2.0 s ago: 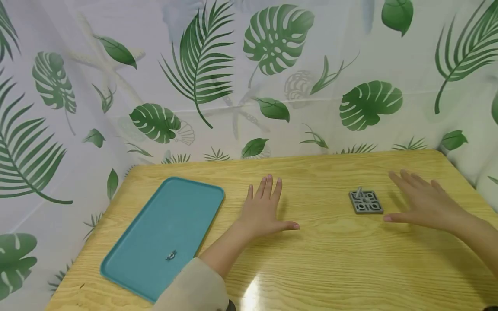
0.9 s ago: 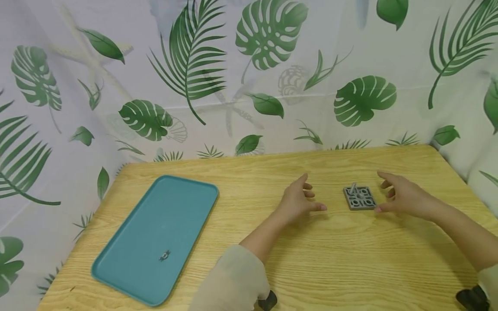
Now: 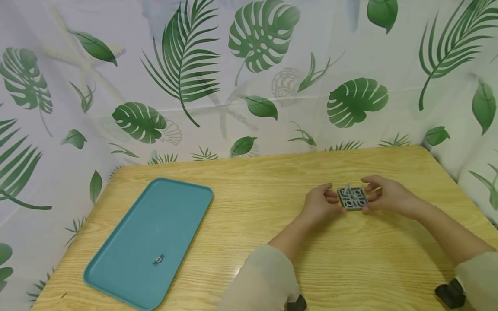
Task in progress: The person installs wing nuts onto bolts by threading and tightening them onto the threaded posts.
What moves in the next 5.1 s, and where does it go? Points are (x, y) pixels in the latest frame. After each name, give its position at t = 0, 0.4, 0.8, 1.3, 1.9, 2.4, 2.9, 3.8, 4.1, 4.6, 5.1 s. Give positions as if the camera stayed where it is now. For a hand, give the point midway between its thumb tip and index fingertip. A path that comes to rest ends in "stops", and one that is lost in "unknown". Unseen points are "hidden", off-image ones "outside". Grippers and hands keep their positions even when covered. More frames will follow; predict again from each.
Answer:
square metal plate with bolt: (352, 199) (353, 199) (351, 201) (342, 202) (334, 206) (328, 207) (321, 209) (306, 221) (303, 225) (297, 234) (300, 240)
left hand: (339, 193) (343, 193) (342, 196) (336, 198) (328, 202) (323, 204) (316, 206) (303, 216) (299, 221) (293, 229) (295, 235)
right hand: (359, 191) (356, 194) (354, 197) (348, 198) (340, 202) (336, 204) (329, 206) (316, 217) (312, 221) (306, 230) (309, 236)

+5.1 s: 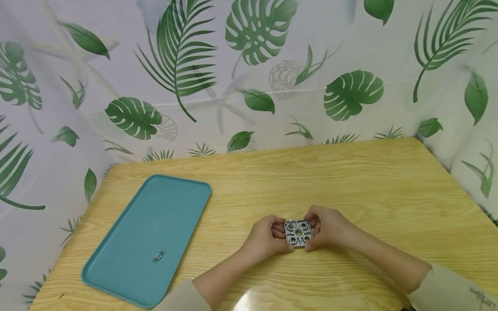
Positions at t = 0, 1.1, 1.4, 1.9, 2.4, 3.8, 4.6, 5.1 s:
metal wing nut: (158, 257) (158, 257) (158, 257) (158, 257) (158, 257) (161, 255) (162, 250) (169, 240)
left hand: (294, 228) (265, 241) (242, 241) (206, 246) (168, 256) (180, 247) (178, 245) (184, 234)

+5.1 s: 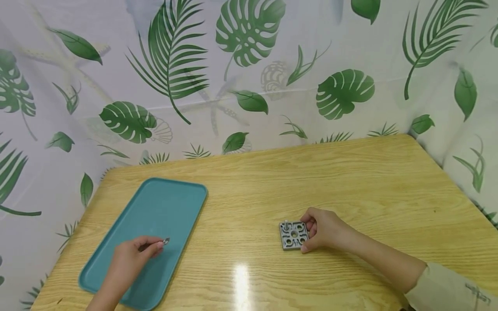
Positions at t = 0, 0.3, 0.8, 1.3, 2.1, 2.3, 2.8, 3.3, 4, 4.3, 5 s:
metal wing nut: (165, 242) (173, 238) (191, 234) (211, 228) (257, 225) (270, 214) (285, 218) stops
left hand: (180, 235) (186, 232) (202, 229) (220, 224) (262, 221) (273, 214) (287, 217) (289, 216) stops

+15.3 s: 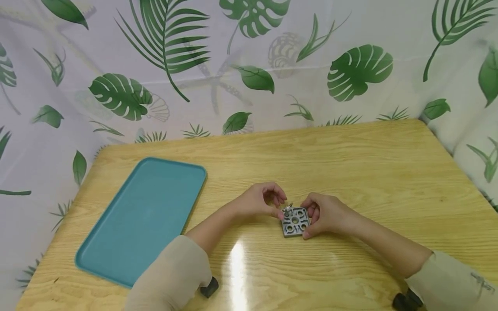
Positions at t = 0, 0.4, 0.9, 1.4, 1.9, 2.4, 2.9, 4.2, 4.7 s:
left hand: (291, 203) (295, 205) (297, 202) (291, 194) (294, 205) (297, 201) (296, 192) (297, 200) (290, 198)

